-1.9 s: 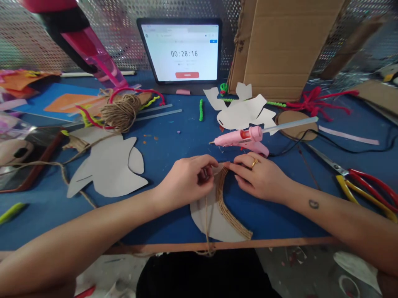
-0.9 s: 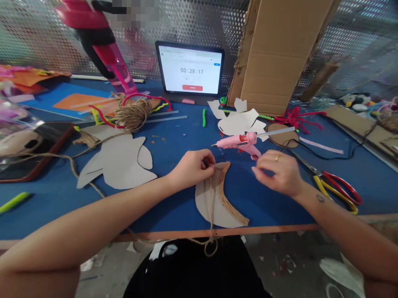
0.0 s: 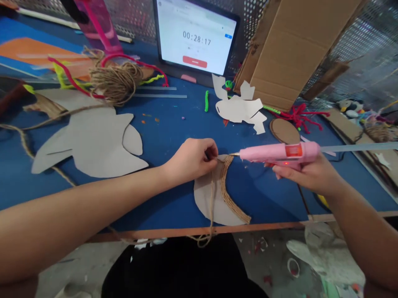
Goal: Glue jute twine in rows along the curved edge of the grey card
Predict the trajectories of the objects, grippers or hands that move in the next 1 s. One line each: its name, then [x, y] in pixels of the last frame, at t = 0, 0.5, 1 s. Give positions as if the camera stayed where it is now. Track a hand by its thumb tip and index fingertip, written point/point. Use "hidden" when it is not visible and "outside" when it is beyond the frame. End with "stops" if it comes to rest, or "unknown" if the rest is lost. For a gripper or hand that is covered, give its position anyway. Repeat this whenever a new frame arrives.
pink hot glue gun: [285, 155] [265, 161] [261, 157]
right hand: [271, 167]/[267, 163] [261, 176]/[244, 162] [260, 171]/[255, 165]

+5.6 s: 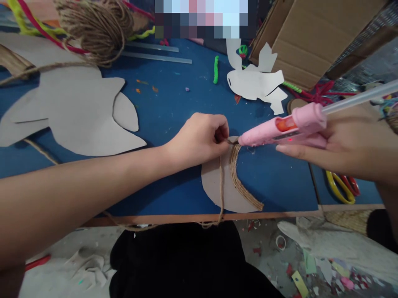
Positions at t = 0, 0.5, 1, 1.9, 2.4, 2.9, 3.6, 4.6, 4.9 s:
pink hot glue gun: [287, 128] [282, 149] [293, 157] [281, 109] stops
grey crescent card with twine rows: [224, 180] [224, 181] [227, 179] [228, 178] [228, 180] [232, 183] [233, 172] stops
loose strand of jute twine: [222, 189] [222, 188] [224, 187] [223, 189] [220, 194] [228, 194] [227, 216] hidden hidden
left hand: [222, 144]/[225, 142] [221, 143]/[224, 141] [221, 143]/[224, 141] [223, 143]/[226, 143] [226, 153]/[230, 152] [223, 158]/[232, 158] [234, 198]/[232, 185] [235, 192]/[241, 181] [235, 191]/[241, 181]
right hand: [283, 145]/[295, 148] [281, 166]/[281, 160] [292, 173]/[289, 165] [264, 124]/[271, 123] [263, 155]/[258, 144] [246, 148]/[237, 143] [246, 148]/[236, 144] [246, 149]/[235, 147] [251, 150]/[237, 149]

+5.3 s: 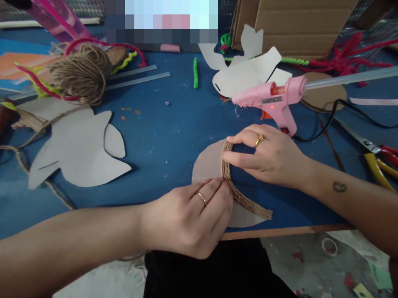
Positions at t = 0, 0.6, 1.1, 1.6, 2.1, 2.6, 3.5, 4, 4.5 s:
right hand: [244, 155]/[223, 157] [245, 161]/[223, 169] [245, 163]/[223, 171] [243, 164]/[222, 172] [248, 162]/[223, 169] [243, 163]/[225, 161] [242, 164]/[226, 157] [244, 164]/[225, 160] [245, 167]/[226, 165]

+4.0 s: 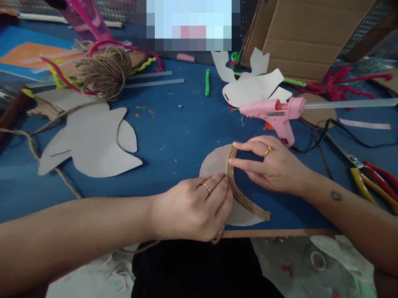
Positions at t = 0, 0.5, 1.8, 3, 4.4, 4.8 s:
loose strand of jute twine: [218, 238] [217, 238] [217, 238] [217, 239] [228, 217] [228, 216]
left hand: [226, 203]/[232, 191] [226, 203]/[233, 192] [227, 202]/[233, 190] [226, 204]/[233, 191] [217, 187]/[224, 176] [223, 184]/[232, 171]
right hand: [247, 168]/[230, 163] [247, 171]/[230, 167] [249, 170]/[228, 173] [248, 170]/[228, 164] [248, 168]/[230, 151] [251, 167]/[235, 151]

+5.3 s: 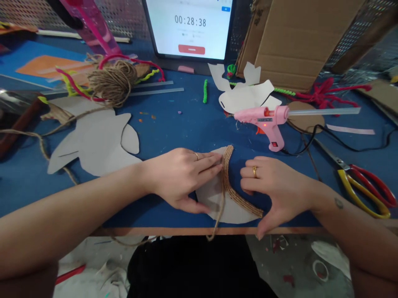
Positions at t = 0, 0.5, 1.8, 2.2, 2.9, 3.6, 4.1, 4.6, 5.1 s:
pink hot glue gun: [265, 118] [265, 118] [264, 119] [271, 115] [246, 144] [233, 145] [231, 149] [227, 149] [230, 142]
grey crescent card with twine rows: [221, 192] [215, 157] [210, 151] [207, 152] stops
loose strand of jute twine: [220, 213] [214, 200] [201, 210] stops
left hand: [212, 210]/[224, 167] [199, 176]/[213, 144] [203, 174]/[203, 171] [198, 171]/[205, 167] stops
right hand: [256, 243]/[256, 196] [233, 184]/[246, 174] [267, 141]/[272, 129] [267, 134]/[262, 127] [259, 165]/[263, 169] [249, 165]/[242, 159] [249, 173]/[234, 151] [246, 172]/[232, 150] [243, 160]/[253, 163]

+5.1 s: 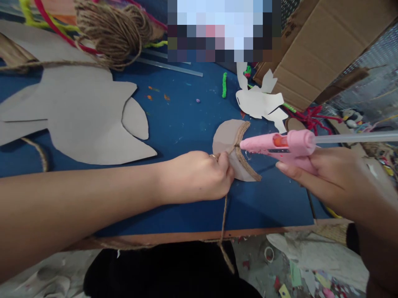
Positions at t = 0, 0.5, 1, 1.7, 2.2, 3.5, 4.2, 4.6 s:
pink hot glue gun: [283, 147] [283, 151] [282, 145] [291, 164] [296, 165] hidden [302, 150] [302, 150]
grey crescent card with twine rows: [231, 151] [231, 152] [231, 152] [231, 152] [231, 152] [239, 150] [239, 149] [238, 155]
loose strand of jute twine: [225, 214] [224, 213] [224, 214] [225, 214] [225, 212] [236, 211] [239, 210] [235, 210]
left hand: [222, 168]/[222, 167] [222, 167]/[221, 168] [222, 167]/[222, 168] [223, 168]/[222, 166] [224, 168]/[222, 166] [240, 175]/[241, 170] [243, 175]/[245, 171] [237, 181]/[235, 178]
right hand: [282, 165]/[278, 169] [283, 171]/[287, 179] [284, 164]/[311, 187] [293, 187]/[320, 206] [291, 184]/[275, 171] unknown

